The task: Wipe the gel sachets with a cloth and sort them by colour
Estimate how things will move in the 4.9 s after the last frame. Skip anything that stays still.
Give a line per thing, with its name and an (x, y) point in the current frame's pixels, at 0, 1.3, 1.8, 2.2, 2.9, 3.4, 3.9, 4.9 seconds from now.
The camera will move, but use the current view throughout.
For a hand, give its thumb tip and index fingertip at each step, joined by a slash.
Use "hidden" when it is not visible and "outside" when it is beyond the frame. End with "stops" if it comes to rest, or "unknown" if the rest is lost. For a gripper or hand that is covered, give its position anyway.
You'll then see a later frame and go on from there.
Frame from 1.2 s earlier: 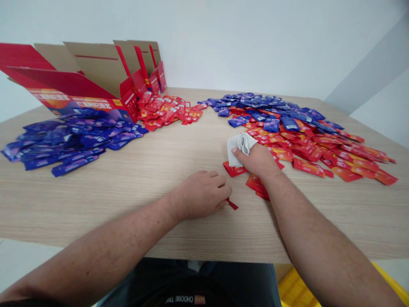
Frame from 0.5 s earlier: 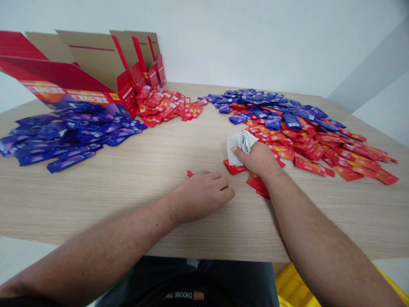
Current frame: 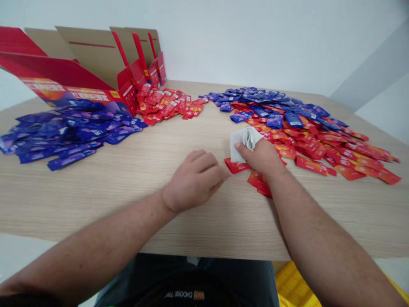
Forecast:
folded white cloth: (243, 142) (224, 152) (220, 156) (227, 154) (228, 156) (241, 154) (219, 158) (250, 137)
red gel sachet: (226, 177) (210, 161) (207, 162) (214, 164) (212, 162) (218, 163) (207, 165) (226, 157)
left hand: (225, 176)/(222, 177) (210, 160)/(203, 158) (211, 163)/(204, 160) (208, 164)/(200, 161) (208, 159)/(198, 157) (207, 160)/(198, 157) (209, 161)/(200, 157) (206, 156)/(207, 154)
right hand: (237, 145)/(244, 146) (221, 152)/(230, 154) (219, 158)/(226, 159) (224, 156)/(233, 157) (228, 159)/(234, 158) (233, 158)/(240, 157) (220, 158)/(227, 158) (244, 139)/(248, 136)

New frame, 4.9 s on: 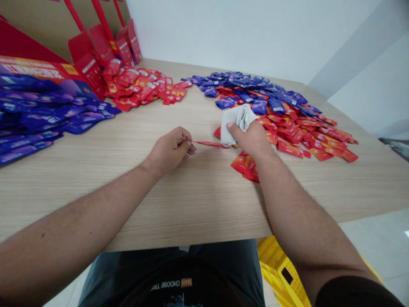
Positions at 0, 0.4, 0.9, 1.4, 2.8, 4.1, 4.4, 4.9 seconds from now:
folded white cloth: (235, 123) (207, 144) (204, 148) (224, 138) (216, 144) (223, 139) (246, 116) (249, 113)
red gel sachet: (211, 144) (196, 154) (193, 156) (205, 148) (202, 155) hidden hidden hidden
left hand: (190, 145)/(191, 142) (194, 155)/(193, 149) (192, 156)/(191, 150) (190, 156)/(189, 152) (189, 158)/(189, 155) (142, 104)/(136, 100) (195, 143)/(195, 140) (251, 174)/(248, 156)
right hand: (229, 125)/(233, 122) (203, 147)/(210, 147) (203, 150)/(209, 149) (218, 141)/(224, 139) (213, 149)/(220, 147) (220, 139)/(227, 142) (242, 118)/(247, 126) (245, 116)/(248, 123)

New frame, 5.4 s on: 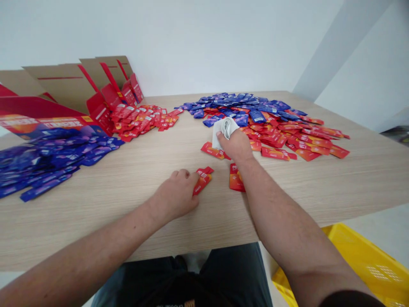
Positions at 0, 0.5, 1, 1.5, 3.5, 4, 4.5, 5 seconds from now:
folded white cloth: (224, 132) (218, 135) (213, 138) (213, 140) (189, 164) (200, 156) (213, 149) (198, 158)
red gel sachet: (201, 181) (187, 190) (189, 199) (198, 186) hidden (187, 167) (192, 166) (184, 167)
left hand: (195, 195)/(198, 181) (188, 188)/(188, 164) (182, 183)/(187, 178) (176, 188)/(177, 182) (183, 167)/(178, 166) (181, 167)/(175, 166) stops
right hand: (219, 133)/(227, 137) (213, 138)/(221, 140) (209, 142)/(218, 143) (209, 143)/(216, 144) (188, 161)/(196, 158) (196, 159)/(205, 157) (204, 153)/(211, 150) (197, 159)/(204, 157)

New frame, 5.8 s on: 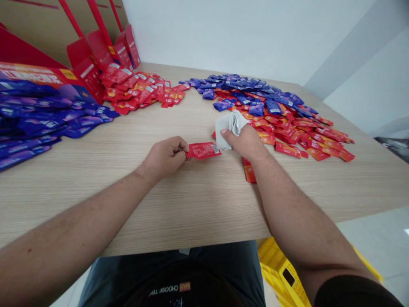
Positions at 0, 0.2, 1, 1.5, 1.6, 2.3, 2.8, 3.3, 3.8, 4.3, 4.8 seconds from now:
folded white cloth: (229, 129) (216, 139) (208, 144) (219, 139) (223, 137) (214, 145) (213, 146) (214, 145) (254, 113) (260, 112) (240, 118)
red gel sachet: (204, 151) (200, 152) (196, 157) (200, 152) (197, 150) (134, 91) (107, 52) hidden hidden hidden hidden
red gel sachet: (249, 171) (249, 171) (249, 171) (249, 171) (249, 171) (249, 171) (249, 171) (249, 171) (249, 171) (254, 169) (236, 177)
left hand: (184, 154)/(187, 152) (190, 155)/(188, 154) (188, 161)/(189, 155) (185, 161)/(187, 156) (180, 155)/(181, 150) (121, 93)/(113, 84) (97, 46)/(94, 45) (135, 100)/(129, 93) (201, 150)/(202, 148) (246, 161)/(251, 161) (210, 180)/(217, 173)
right hand: (224, 131)/(229, 129) (208, 143)/(213, 141) (207, 146)/(215, 145) (215, 142)/(222, 143) (219, 138)/(227, 141) (212, 145)/(220, 149) (211, 146)/(218, 151) (211, 146)/(217, 150) (248, 114)/(253, 125) (256, 111)/(258, 122) (235, 118)/(239, 127)

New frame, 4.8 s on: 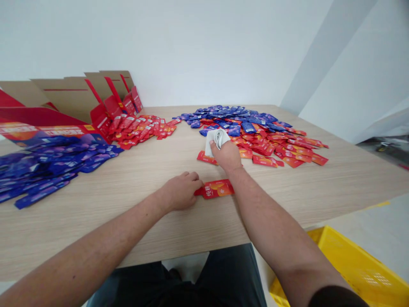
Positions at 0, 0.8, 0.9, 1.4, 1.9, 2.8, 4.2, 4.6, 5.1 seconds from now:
folded white cloth: (216, 141) (210, 150) (210, 149) (204, 155) (200, 161) (194, 170) (195, 169) (193, 171) (196, 167)
red gel sachet: (216, 189) (210, 186) (211, 186) (202, 182) (186, 166) (182, 180) (182, 175) (182, 177) (184, 173)
left hand: (195, 195)/(203, 189) (194, 195)/(193, 192) (193, 193)/(194, 187) (183, 180)/(183, 182) (180, 169)/(176, 170) (183, 174)/(179, 174) stops
right hand: (211, 142)/(218, 148) (204, 151)/(208, 148) (203, 150)/(208, 147) (198, 155)/(203, 156) (193, 165)/(200, 166) (191, 166)/(197, 166) stops

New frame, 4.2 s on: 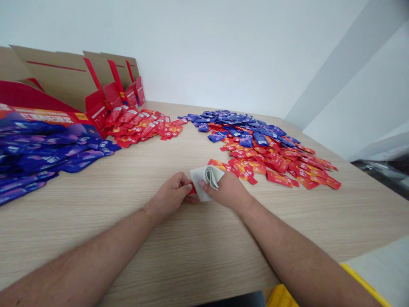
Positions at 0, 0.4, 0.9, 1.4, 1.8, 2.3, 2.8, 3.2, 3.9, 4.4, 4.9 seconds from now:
folded white cloth: (206, 182) (204, 183) (208, 179) (208, 180) (212, 176) (225, 166) (230, 158) (211, 174) (223, 166) (217, 171) (219, 171)
red gel sachet: (193, 188) (193, 191) (196, 186) (194, 188) (198, 188) (204, 184) (205, 182) (197, 186) (205, 187) (203, 190) (200, 183)
left hand: (195, 186)/(189, 186) (195, 187)/(188, 186) (196, 185)/(188, 185) (195, 186)/(188, 185) (194, 186)/(188, 185) (192, 185)/(187, 183) (187, 178)/(190, 180) (189, 183)/(191, 186) (191, 188)/(192, 186) stops
right hand: (203, 179)/(207, 177) (203, 179)/(206, 177) (202, 182)/(206, 178) (204, 180)/(207, 177) (210, 175)/(213, 173) (220, 168)/(225, 167) (223, 161)/(226, 156) (205, 177)/(208, 176) (216, 170)/(221, 168) (211, 175)/(215, 172) (213, 175)/(221, 175)

